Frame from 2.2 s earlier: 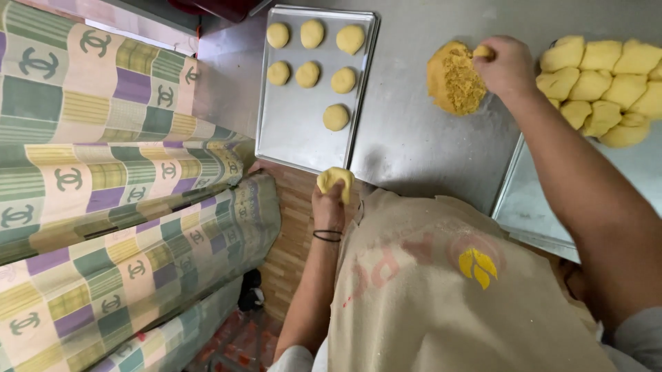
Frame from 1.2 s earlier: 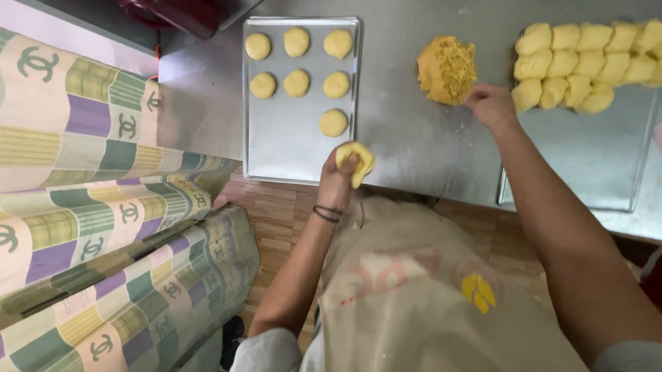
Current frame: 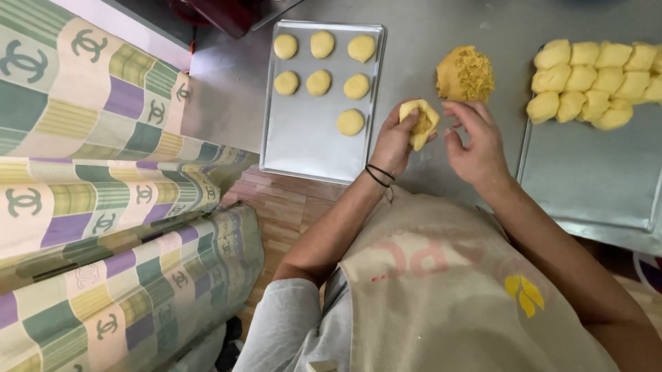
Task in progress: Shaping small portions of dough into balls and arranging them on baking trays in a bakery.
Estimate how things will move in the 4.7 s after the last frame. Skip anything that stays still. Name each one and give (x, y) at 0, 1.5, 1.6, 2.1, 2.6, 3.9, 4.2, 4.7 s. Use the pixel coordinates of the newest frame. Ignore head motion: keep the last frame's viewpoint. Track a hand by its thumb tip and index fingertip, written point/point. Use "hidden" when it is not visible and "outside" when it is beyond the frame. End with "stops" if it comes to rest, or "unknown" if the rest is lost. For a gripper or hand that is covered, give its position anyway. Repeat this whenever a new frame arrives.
yellow dough ball: (419, 122) (488, 145) (481, 144) (474, 144) (479, 149) (380, 147) (307, 115) (315, 110)
left hand: (416, 109)/(417, 99) (487, 127)/(494, 119) (483, 121)/(499, 122) (489, 130)/(488, 117) (488, 142)/(461, 91) (304, 177)/(301, 168) (307, 144)/(297, 132) (333, 132)/(320, 111)
right hand: (448, 127)/(442, 103) (492, 178)/(508, 137) (502, 170)/(499, 148) (473, 167)/(491, 134) (494, 147)/(490, 134) (380, 150)/(381, 140) (315, 141)/(314, 140) (418, 161)/(423, 142)

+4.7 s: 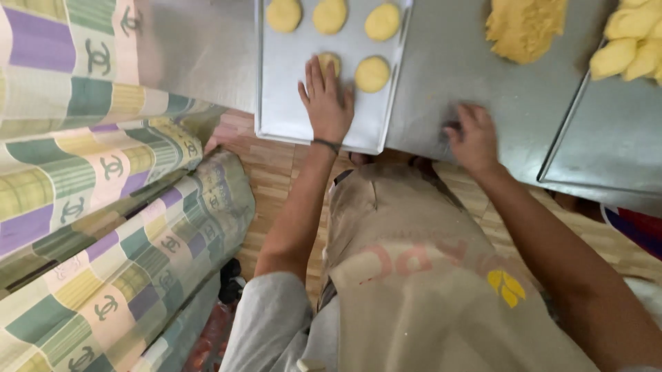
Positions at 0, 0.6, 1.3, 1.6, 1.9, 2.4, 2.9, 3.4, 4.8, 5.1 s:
yellow dough ball: outside outside outside (584, 98) (516, 80) (441, 148) (413, 153) (478, 96) (495, 128) (541, 134)
pinch of orange-yellow filling: hidden hidden hidden hidden hidden hidden outside (501, 88) (496, 133) (534, 140)
left hand: (348, 90)/(331, 63) (414, 150)/(408, 131) (508, 126)/(520, 103) (569, 143)/(569, 59) (521, 83)/(524, 63) (451, 148)/(449, 134) (414, 153)/(409, 147) (469, 70)/(476, 71) (498, 120)/(487, 91) (537, 124)/(543, 92)
right hand: (448, 128)/(457, 105) (533, 44)/(533, 45) outside (584, 113)/(601, 72) (512, 82)/(552, 53) outside outside (507, 94)/(508, 78) (576, 75)/(577, 65) (568, 127)/(574, 112)

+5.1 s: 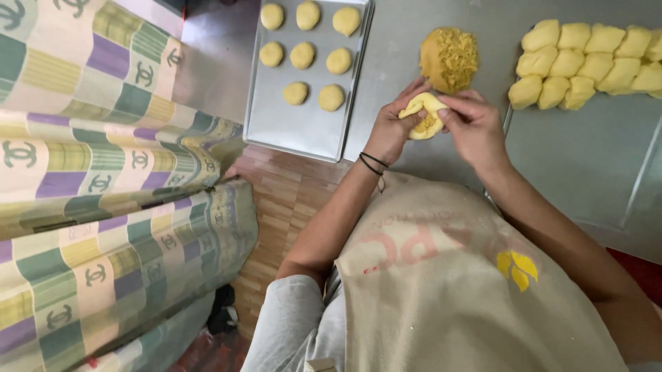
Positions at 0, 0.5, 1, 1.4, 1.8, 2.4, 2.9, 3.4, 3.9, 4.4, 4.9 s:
yellow dough ball: (423, 115) (416, 93) (409, 109) (448, 118) (445, 105) (433, 143) (396, 139) (248, 80) (268, 77) (269, 84) (269, 84)
yellow dough ball: (578, 92) (578, 92) (578, 92) (578, 92) (578, 92) (578, 92) (578, 92) (578, 92) (578, 92) (589, 87) (446, 109)
left hand: (428, 111)/(428, 86) (413, 107)/(420, 69) (410, 105)/(421, 90) (451, 131)/(467, 93) (438, 98)/(419, 48) (367, 146)/(365, 132) (290, 142)/(287, 131) (266, 123)/(259, 106) (281, 87)/(272, 66) (376, 121)/(378, 103) (455, 95)/(460, 86)
right hand: (442, 109)/(441, 95) (404, 108)/(444, 63) (412, 106)/(428, 93) (453, 116)/(464, 107) (443, 127)/(449, 95) (460, 99)/(462, 94) (400, 142)/(412, 134) (273, 117)/(258, 99) (453, 148)/(452, 146) (582, 72)/(591, 74) (450, 109)/(460, 88)

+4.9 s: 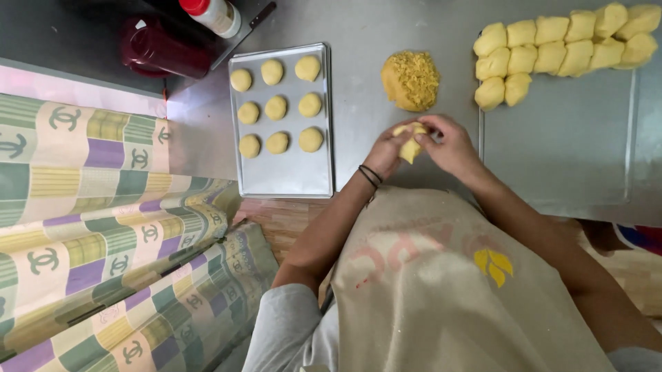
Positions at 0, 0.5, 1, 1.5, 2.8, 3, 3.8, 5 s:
yellow dough ball: (411, 139) (326, 196) (321, 178) (361, 141) (348, 182) (375, 187) (414, 185) (417, 180)
pinch of orange-yellow filling: hidden hidden hidden (407, 112) (356, 185) (378, 189) hidden hidden
left hand: (415, 125)/(419, 115) (331, 192)/(331, 188) (329, 177)/(318, 167) (357, 133)/(359, 133) (354, 175)/(358, 152) (377, 176)/(383, 154) (414, 165)/(408, 153) (376, 183)/(368, 159)
right hand: (415, 139)/(418, 118) (414, 71)/(424, 60) (421, 86)/(427, 68) (415, 112)/(414, 102) (363, 172)/(365, 162) (381, 186)/(383, 169) (424, 187)/(425, 184) (419, 180)/(417, 179)

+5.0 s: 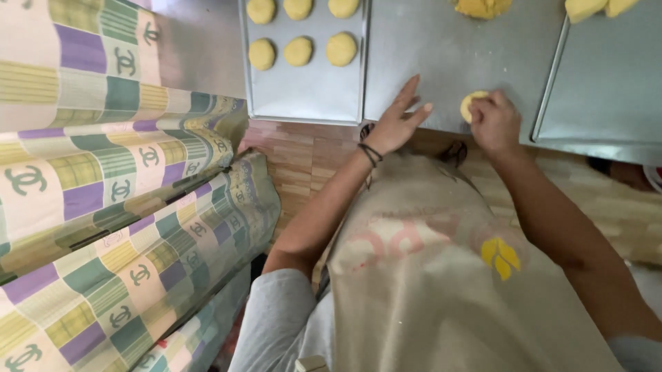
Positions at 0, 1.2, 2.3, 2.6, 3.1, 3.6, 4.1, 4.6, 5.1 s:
yellow dough ball: (475, 106) (345, 98) stops
yellow dough ball: (621, 6) hidden (591, 30) (515, 38) (367, 108) (353, 146) (368, 94) (406, 41) (408, 76)
left hand: (430, 106)/(418, 76) (344, 105)/(325, 79) (496, 81)/(488, 43) (537, 36)/(543, 5) (367, 97)/(369, 98) (349, 139)/(344, 136) (373, 85)/(374, 79) (408, 25)/(411, 17) (410, 74)/(416, 45)
right hand: (475, 107)/(472, 106) (390, 123)/(383, 118) (600, 29)/(615, 1) (518, 34)/(528, 24) outside outside outside (406, 48)/(406, 42) (405, 81)/(410, 56)

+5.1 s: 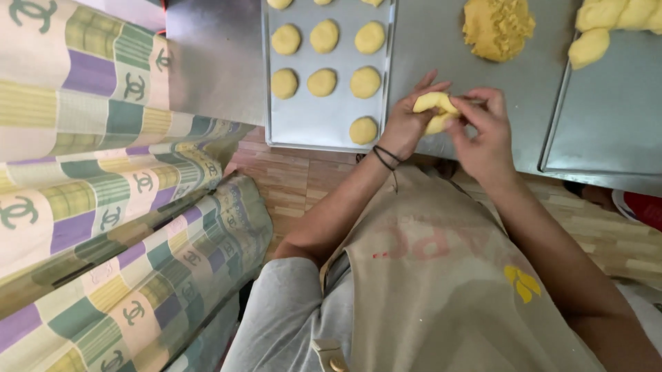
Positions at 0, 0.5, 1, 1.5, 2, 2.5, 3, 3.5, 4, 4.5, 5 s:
yellow dough ball: (437, 111) (521, 117) (592, 124) (608, 123) (559, 120) (483, 132) (474, 133) (317, 122) (328, 118) (334, 121) (334, 121)
yellow dough ball: (589, 48) (589, 48) (589, 48) (589, 48) (589, 48) (589, 48) (589, 48) (589, 48) (589, 48) (509, 87) (474, 95)
left hand: (437, 108)/(445, 83) (498, 91)/(497, 59) (557, 86)/(570, 74) (581, 89)/(587, 79) (548, 105)/(525, 48) (428, 157)/(418, 133) (312, 150)/(299, 138) (318, 138)/(303, 120) (344, 135)/(331, 110) (501, 109)/(481, 73) (474, 101)/(451, 87)
right hand: (447, 117)/(454, 96) (517, 130)/(520, 119) (568, 152)/(592, 112) (596, 139)/(612, 100) (558, 112)/(558, 101) (489, 109)/(492, 117) (474, 139)/(485, 131) (345, 150)/(340, 146) (598, 72)/(615, 59) (503, 89)/(521, 62) (518, 30)/(529, 26)

